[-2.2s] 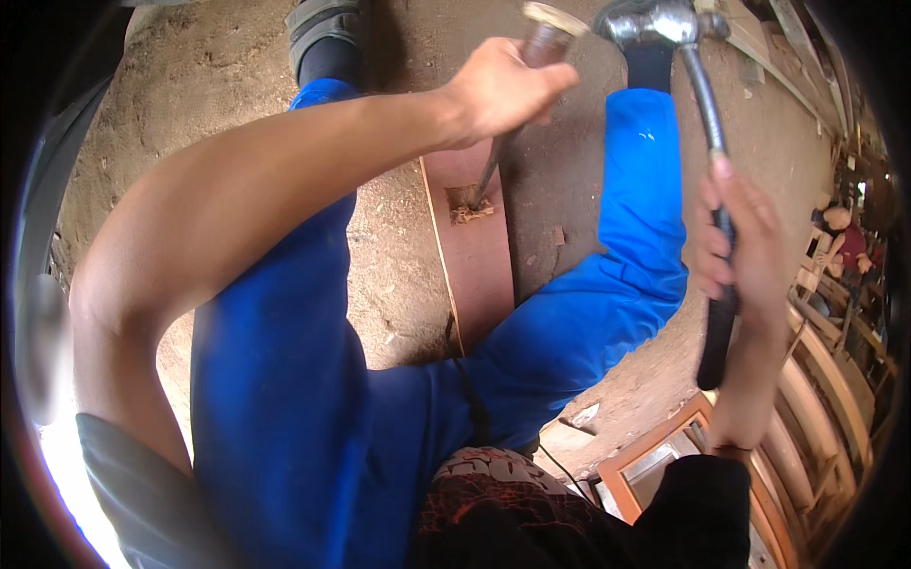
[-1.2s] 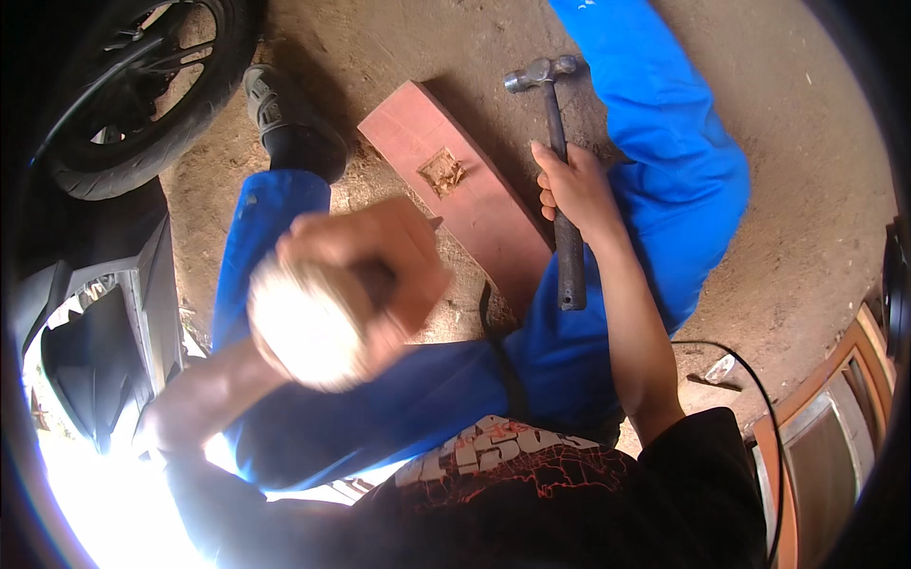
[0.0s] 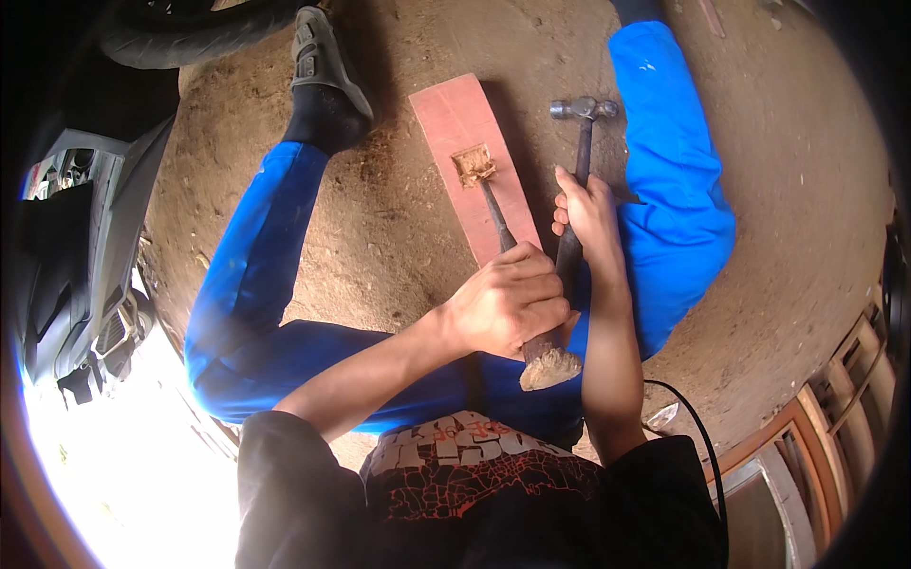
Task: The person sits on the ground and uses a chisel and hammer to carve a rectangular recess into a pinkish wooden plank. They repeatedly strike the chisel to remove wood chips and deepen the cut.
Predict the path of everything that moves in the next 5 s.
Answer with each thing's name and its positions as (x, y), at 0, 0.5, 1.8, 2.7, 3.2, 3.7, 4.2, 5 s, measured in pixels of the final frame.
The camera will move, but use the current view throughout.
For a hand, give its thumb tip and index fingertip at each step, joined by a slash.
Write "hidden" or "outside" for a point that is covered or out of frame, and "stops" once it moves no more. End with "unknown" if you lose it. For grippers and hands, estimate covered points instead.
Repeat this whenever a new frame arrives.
wood chisel with mushroomed handle: (511, 253) (544, 222) (550, 211) (431, 192) (429, 188) (409, 147) (440, 173) (482, 229)
ball-peen hammer: (581, 178) (736, 282) (738, 400) (610, 299) (605, 300) (605, 294) stops
left hand: (565, 313)/(548, 318) (595, 241)/(577, 216) (608, 249)/(604, 227) (467, 175)/(452, 167) (458, 173)/(455, 160) (433, 164)/(437, 145) (471, 174)/(459, 158) (510, 272)/(482, 275)
right hand: (559, 168)/(562, 187) (742, 308)/(682, 308) (737, 417)/(696, 404) (607, 309)/(590, 337) (603, 305)/(584, 326) (602, 302)/(582, 322) stops

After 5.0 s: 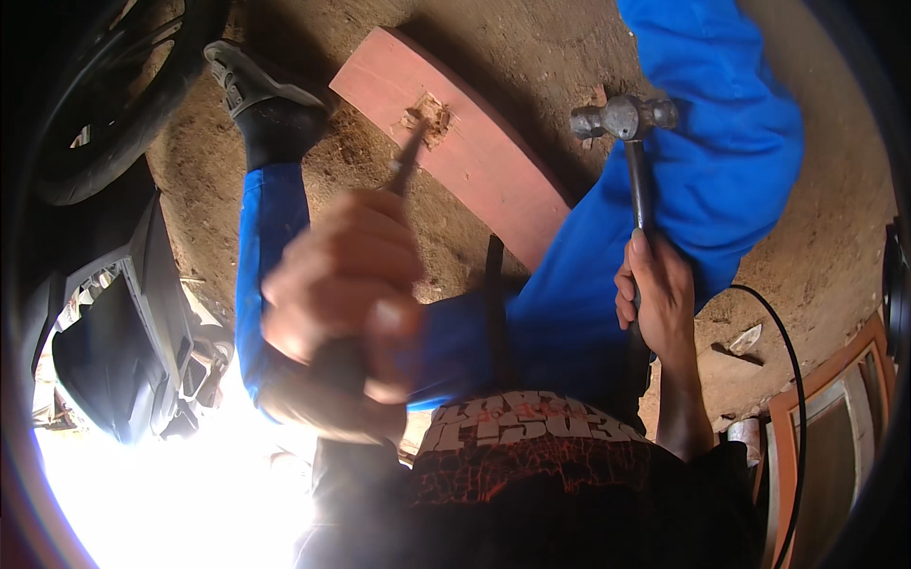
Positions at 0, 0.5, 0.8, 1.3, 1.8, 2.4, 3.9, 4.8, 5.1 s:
wood chisel with mushroomed handle: (373, 249) (450, 211) (452, 220) (442, 208) (475, 195) (501, 163) (507, 143) (396, 176) (402, 150)
ball-peen hammer: (643, 220) (642, 221) (646, 220) (647, 217) (662, 202) (713, 463) (741, 537) (659, 259) (652, 255)
left hand: (420, 299)/(400, 302) (538, 264)/(512, 283) (538, 261)/(516, 282) (535, 259)/(508, 278) (584, 204)/(546, 224) (604, 186)/(574, 160) (612, 176)/(595, 148) (429, 117)/(417, 115) (432, 123)/(409, 130)
right hand: (636, 231)/(620, 256) (641, 229)/(630, 266) (640, 232)/(631, 263) (641, 232)/(627, 256) (674, 233)/(647, 267) (667, 464)/(661, 427) (743, 557)/(717, 496) (661, 259)/(646, 296) (647, 261)/(637, 296)

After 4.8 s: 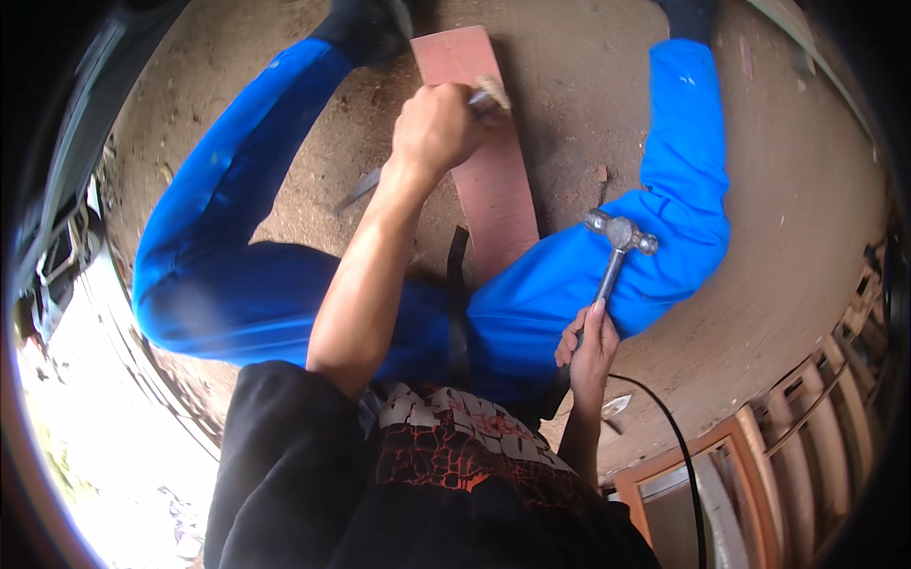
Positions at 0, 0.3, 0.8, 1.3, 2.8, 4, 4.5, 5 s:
wood chisel with mushroomed handle: (420, 142) (440, 125) (404, 99) (435, 125) (512, 99) (562, 120) (540, 186) (557, 173)
ball-peen hammer: (601, 302) (596, 297) (593, 296) (594, 294) (600, 295) hidden (601, 294) (710, 365)
left hand: (487, 115)/(472, 107) (482, 121)/(454, 115) (438, 100)/(421, 81) (466, 126)/(449, 115) (447, 3)/(480, 49) (576, 117)/(539, 88) (612, 190)/(600, 161) (620, 221)/(629, 191)

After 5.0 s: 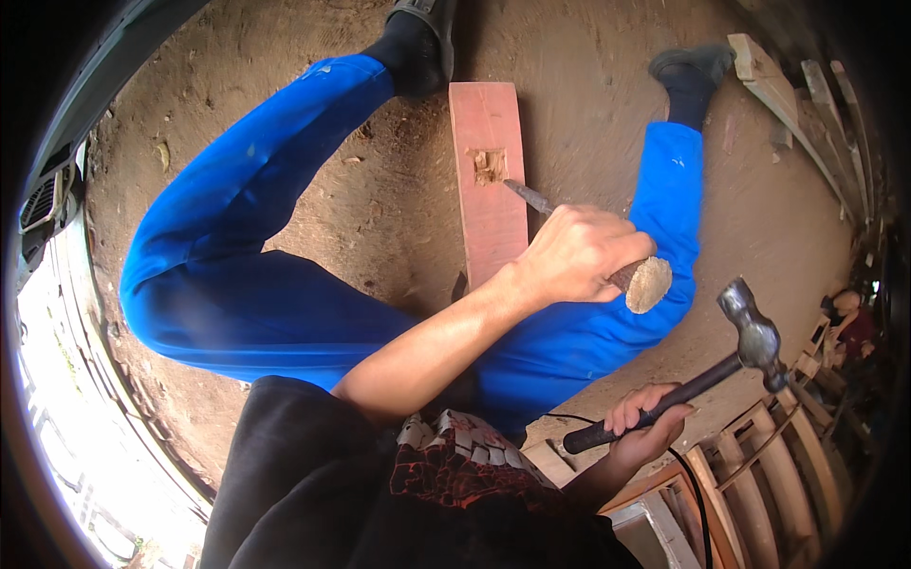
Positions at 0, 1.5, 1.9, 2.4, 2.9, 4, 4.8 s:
wood chisel with mushroomed handle: (576, 232) (572, 233) (572, 233) (575, 236) (573, 234) (478, 109) (456, 197)
ball-peen hammer: (683, 394) (652, 393) (651, 395) (678, 477) (649, 415) (640, 372) (577, 323)
left hand: (621, 277)/(634, 254) (615, 285)/(635, 263) (613, 286)/(634, 262) (617, 295)/(635, 264) (614, 287)/(638, 262) (556, 87)/(546, 84) (485, 193)/(489, 151)
right hand: (695, 411)/(647, 399) (645, 419)/(603, 412) (644, 418)/(603, 411) (668, 491)/(627, 456) (650, 464)/(614, 442) (646, 381)/(606, 391) (575, 318)/(563, 347)

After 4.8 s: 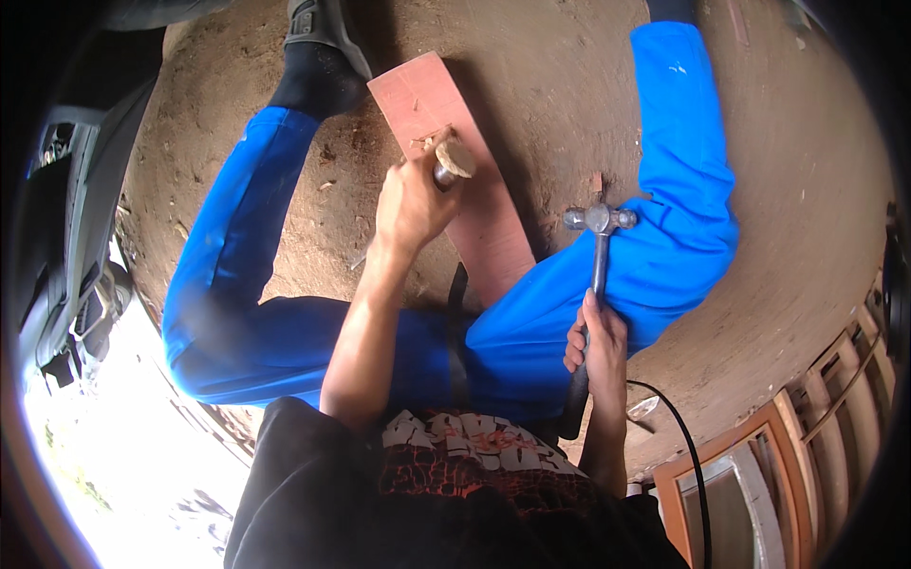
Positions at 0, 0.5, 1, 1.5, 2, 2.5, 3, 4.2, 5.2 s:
wood chisel with mushroomed handle: (424, 192) (416, 157) (339, 143) (339, 73) (349, 55) (362, 49) (364, 56) (368, 58) (510, 245)
ball-peen hammer: (596, 296) (595, 293) (597, 293) (595, 293) (594, 289) (595, 289) (594, 291) (594, 288) (592, 336)
left hand: (453, 177)/(445, 130) (454, 144)/(434, 150) (350, 53)/(345, 57) outside/(306, 5) outside outside outside outside (597, 293)/(598, 278)
right hand: (592, 291)/(584, 326) (588, 290)/(581, 323) (586, 291)/(581, 323) (583, 290)/(580, 319) (580, 290)/(576, 319) (580, 287)/(581, 318) (579, 287)/(581, 317) (584, 282)/(583, 313) (585, 297)/(579, 298)

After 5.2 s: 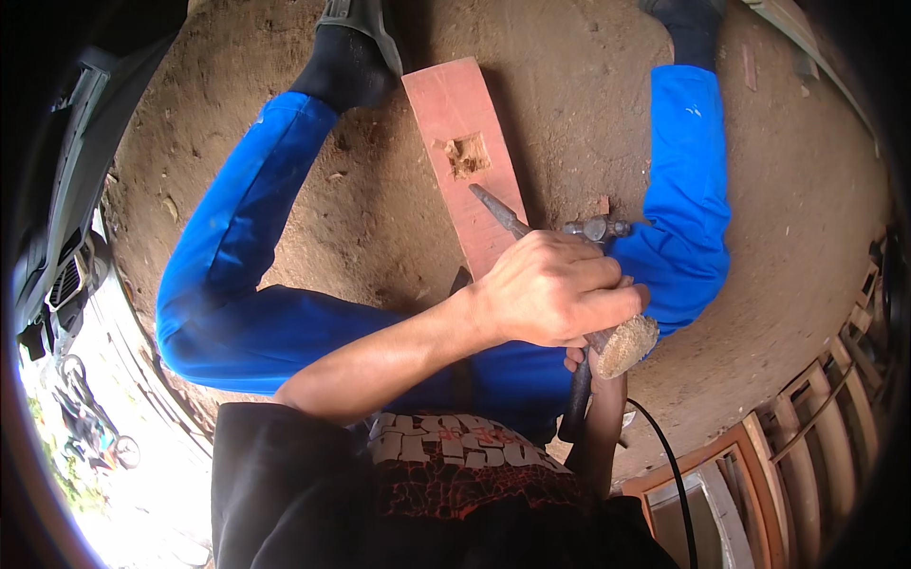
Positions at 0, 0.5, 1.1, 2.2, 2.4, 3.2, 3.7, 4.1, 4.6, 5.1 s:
wood chisel with mushroomed handle: (541, 253) (536, 230) (540, 192) (554, 185) (546, 163) (552, 234) (533, 152) (523, 253) (515, 246) (514, 235)
ball-peen hammer: (587, 349) (588, 350) (604, 318) (672, 420) (675, 495) (689, 426) (662, 385) (671, 378) (679, 422) (674, 466)
left hand: (616, 304)/(620, 290) (616, 288)/(619, 261) (605, 216)/(617, 182) (621, 205)/(634, 172) (619, 179)/(625, 144) (617, 294)/(624, 281) (601, 253)/(602, 247) (593, 307)/(591, 306) (596, 296)/(597, 291) (574, 290)/(583, 269)
right hand: (583, 311)/(576, 312) (589, 314)/(579, 320) (632, 300)/(599, 327) (681, 434)/(636, 431) (702, 510)/(657, 468) (691, 440)/(647, 427) (666, 398)/(624, 396) (683, 385)/(638, 383) (676, 447)/(629, 425) (659, 496)/(622, 456)

